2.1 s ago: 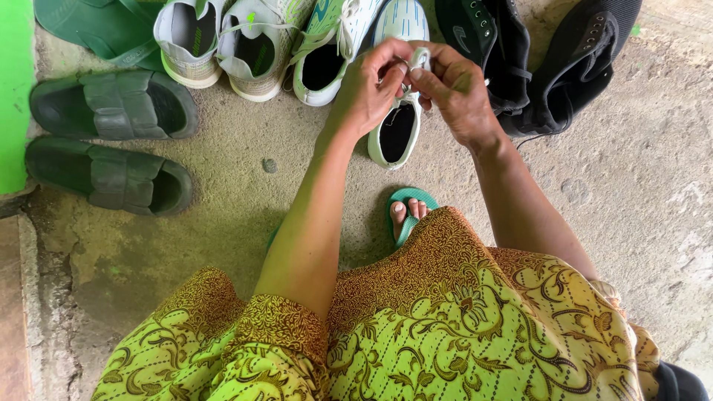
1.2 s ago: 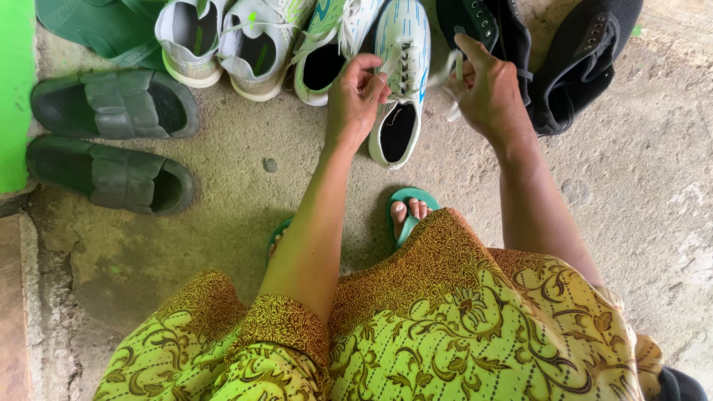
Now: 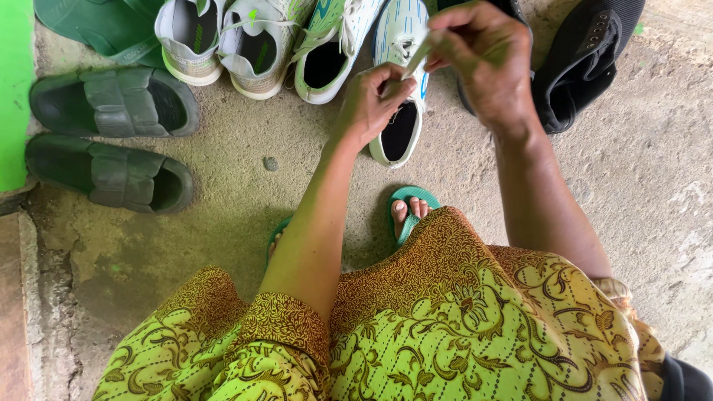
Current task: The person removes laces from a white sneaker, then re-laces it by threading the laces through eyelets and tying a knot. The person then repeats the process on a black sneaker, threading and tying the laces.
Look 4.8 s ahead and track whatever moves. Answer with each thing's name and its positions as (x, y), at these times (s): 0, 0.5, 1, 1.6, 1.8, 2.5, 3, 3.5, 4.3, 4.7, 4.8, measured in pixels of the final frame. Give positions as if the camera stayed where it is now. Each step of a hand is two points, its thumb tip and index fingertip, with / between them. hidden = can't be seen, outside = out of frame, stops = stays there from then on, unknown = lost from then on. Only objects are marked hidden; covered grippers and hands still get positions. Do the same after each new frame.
white shoelace: (412, 62) (407, 76) (402, 77) (397, 80) (398, 77) (401, 78) (407, 79) (401, 82) (395, 79) (399, 79) (401, 79)
left hand: (412, 90)/(409, 94) (407, 87)/(406, 86) (387, 83)/(386, 47) (386, 95)/(384, 89) (389, 87)/(385, 86) (393, 76)/(397, 79) (405, 92)/(412, 89) (400, 87)/(409, 89) (400, 87)/(409, 87) (400, 78)/(407, 88) (401, 76)/(407, 85)
right hand: (439, 31)/(434, 29) (431, 82)/(429, 59) (410, 80)/(404, 65) (407, 79)/(405, 77) (405, 80)/(405, 78) (417, 83)/(414, 79) (404, 83)/(404, 71) (404, 84)/(400, 74) (407, 82)/(400, 78) (411, 85)/(409, 76) (413, 83)/(412, 76)

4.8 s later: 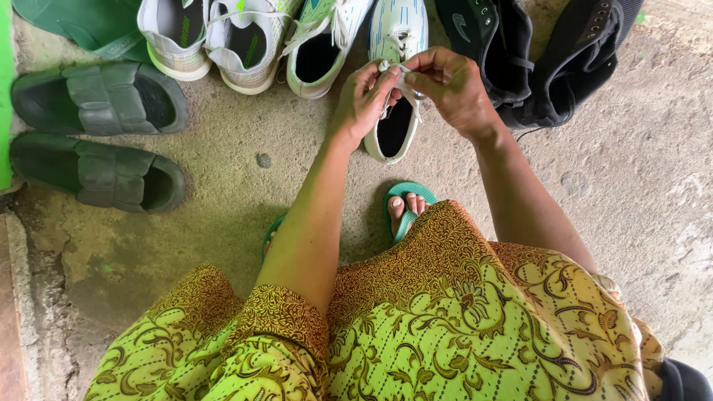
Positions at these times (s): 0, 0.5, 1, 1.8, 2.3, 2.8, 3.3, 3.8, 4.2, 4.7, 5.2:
left hand: (396, 69)/(403, 77) (396, 65)/(405, 72) (398, 74)/(409, 79) (390, 71)/(395, 72) (392, 70)/(396, 79) (392, 72)/(397, 73) (393, 71)/(397, 73) (392, 80)/(395, 72) (396, 87)/(395, 81) (388, 77)/(391, 72) (393, 74)/(392, 66)
right hand: (409, 75)/(407, 68) (410, 75)/(412, 64) (418, 58)/(420, 52) (410, 73)/(412, 61) (410, 61)/(408, 52) (402, 70)/(404, 67) (402, 73)/(405, 66) (402, 89)/(403, 87) (403, 81)/(398, 55) (401, 82)/(404, 70) (403, 76)/(397, 72)

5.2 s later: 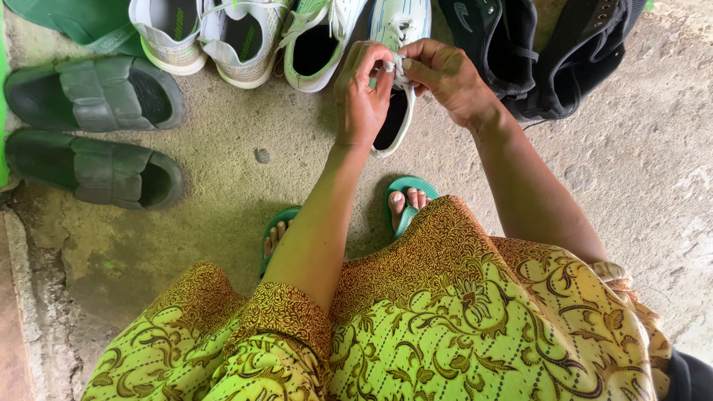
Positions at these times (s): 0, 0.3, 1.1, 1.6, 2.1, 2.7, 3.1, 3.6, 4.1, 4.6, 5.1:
white sneaker with blue stripes: (399, 62) (399, 62) (397, 63) (394, 63) (390, 46) (390, 20) (388, 31) stops
white sneaker with blue stripes: (321, 36) (321, 36) (321, 36) (321, 36) (320, 21) (334, 5) (328, 16) stops
white shoelace: (398, 67) (400, 65) (399, 65) (397, 61) (398, 13) stops
black sneaker: (491, 40) (491, 40) (491, 40) (491, 40) (491, 40) (491, 40) (476, 24) (449, 57) (434, 77) (476, 134) (476, 134)
black shoelace: hidden hidden hidden hidden hidden hidden hidden hidden (489, 110) (473, 40) (400, 71)
left hand: (392, 65)/(391, 57) (391, 65)/(388, 59) (384, 101)/(373, 99) (356, 80)/(364, 92) (337, 73)/(328, 58) (364, 42)/(366, 33) (436, 78)/(434, 70) (428, 95)/(412, 61) (397, 120)/(394, 85) (482, 77)/(477, 33) (390, 20)/(400, 23)
right hand: (402, 67)/(396, 63) (406, 59)/(402, 60) (427, 37)/(424, 46) (423, 76)/(427, 71) (405, 92)/(422, 51) (409, 32)/outside (469, 61)/(504, 14) (447, 105)/(462, 81) (428, 134)/(441, 109) (520, 52)/(507, 67) (582, 5)/(563, 19)

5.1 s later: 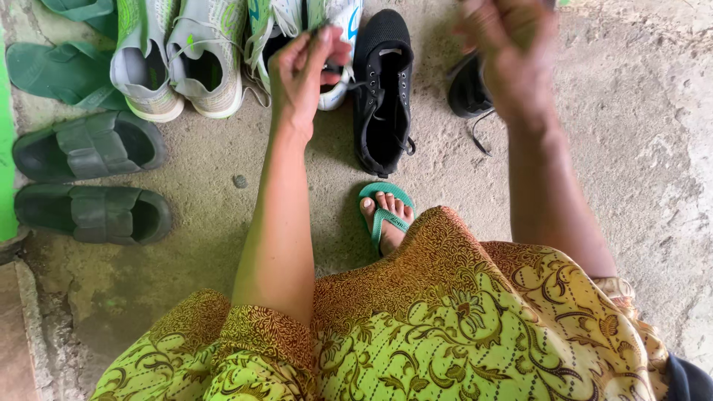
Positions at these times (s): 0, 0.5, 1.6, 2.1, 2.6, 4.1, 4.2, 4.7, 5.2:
black sneaker: (383, 94) (383, 94) (383, 94) (383, 94) (393, 82) (382, 101) (379, 101) (370, 108) (371, 97)
black shoelace: (348, 80) (367, 52) (430, 126) (439, 102) (437, 106) (424, 151) (424, 151) (418, 123) (416, 125)
left hand: (327, 36)/(340, 39) (319, 9)/(339, 8) (412, 83)/(414, 98) (423, 128)/(422, 146) (405, 70)/(398, 46) (366, 137)/(357, 98) (356, 129)/(349, 99) (358, 122)/(363, 108) (390, 110)/(385, 107)
right hand: outside/(466, 11) (395, 76)/(384, 80) (425, 52)/(421, 86) outside outside (386, 104)/(392, 92) (387, 118)/(389, 110) (418, 84)/(413, 81) (421, 106)/(415, 103)

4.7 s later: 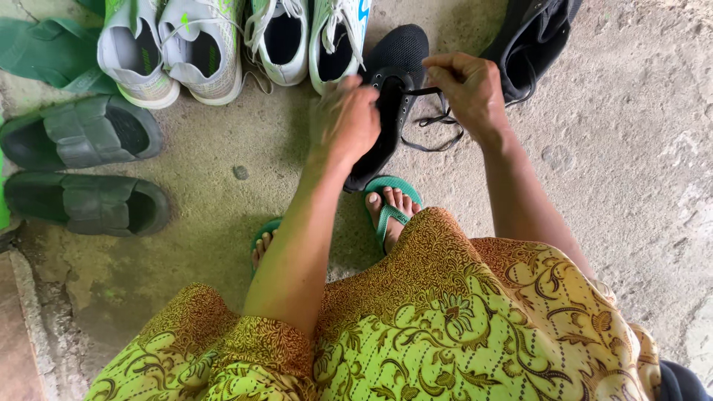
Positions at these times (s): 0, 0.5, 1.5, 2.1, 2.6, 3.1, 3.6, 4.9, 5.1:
black sneaker: (385, 105) (386, 90) (386, 87) (387, 86) (385, 83) (378, 94) (382, 93) (377, 102) (378, 103)
black shoelace: (432, 114) (429, 114) (420, 118) (418, 114) (416, 116) (413, 130) (418, 100) (447, 83) (446, 85)
left hand: (367, 110)/(373, 95) (401, 97)/(395, 92) (401, 98)/(404, 95) (401, 99)/(401, 96) (397, 94)/(399, 91) (369, 88)/(366, 82) (374, 120)/(377, 77) (365, 83)/(370, 73) (367, 84)/(372, 71)
right hand: (434, 70)/(428, 67) (435, 93)/(429, 90) (426, 85)/(429, 89) (416, 88)/(417, 88) (404, 87)/(407, 75) (395, 80)/(401, 79) (377, 6)/(380, 23) (389, 83)/(392, 83) (391, 83)/(395, 83)

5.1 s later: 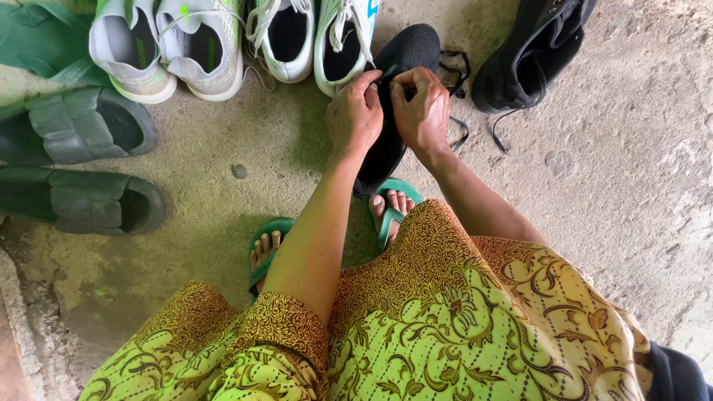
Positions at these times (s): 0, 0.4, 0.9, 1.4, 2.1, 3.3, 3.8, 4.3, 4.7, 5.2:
black shoelace: (455, 89) (454, 88) (455, 92) (455, 91) (455, 93) (446, 111) (386, 70) (404, 82) (409, 116) (408, 130)
left hand: (372, 84)/(377, 71) (374, 87)/(377, 75) (375, 88)/(379, 76) (380, 94)/(383, 79) (378, 78)/(380, 72) (378, 53)/(384, 65) outside/(328, 27) (385, 67)/(375, 55) (379, 78)/(379, 79) (375, 72)/(375, 81)
right hand: (397, 85)/(401, 84) (399, 81)/(401, 83) (395, 83)/(398, 83) (397, 83)/(399, 83) (399, 80)/(398, 75) outside (386, 79)/(384, 72) (400, 26)/(395, 37) (413, 113)/(413, 102) (410, 129)/(414, 119)

